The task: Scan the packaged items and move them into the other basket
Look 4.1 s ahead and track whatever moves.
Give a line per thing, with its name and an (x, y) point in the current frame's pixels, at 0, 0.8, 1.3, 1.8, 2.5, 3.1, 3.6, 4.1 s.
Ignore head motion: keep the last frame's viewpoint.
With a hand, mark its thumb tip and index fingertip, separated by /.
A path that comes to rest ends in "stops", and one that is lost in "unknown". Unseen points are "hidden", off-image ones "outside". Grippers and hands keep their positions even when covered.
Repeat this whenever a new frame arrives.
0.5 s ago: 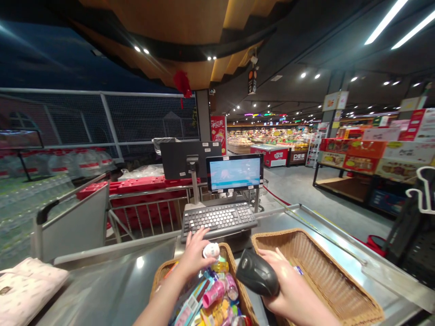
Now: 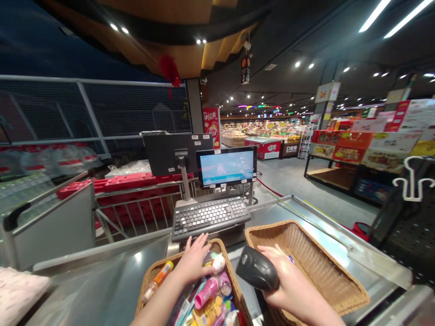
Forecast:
black barcode scanner: (286, 260) (331, 243) (335, 235) (335, 235) (335, 233) (315, 233) (278, 237) (258, 249)
green and blue candy stick pack: hidden (283, 249) (285, 256) (294, 273) (288, 229) (262, 217) (231, 215) (215, 223)
long white and purple sachet: (291, 259) (291, 259) (291, 259) (297, 279) (286, 279) (286, 279) (286, 279) hidden
left hand: (215, 269)/(214, 248) (277, 255)/(280, 252) (276, 266)/(280, 252) (287, 265)/(287, 260) (277, 223)/(280, 225) (251, 215)/(254, 213) (219, 217)/(223, 211) (203, 229)/(206, 219)

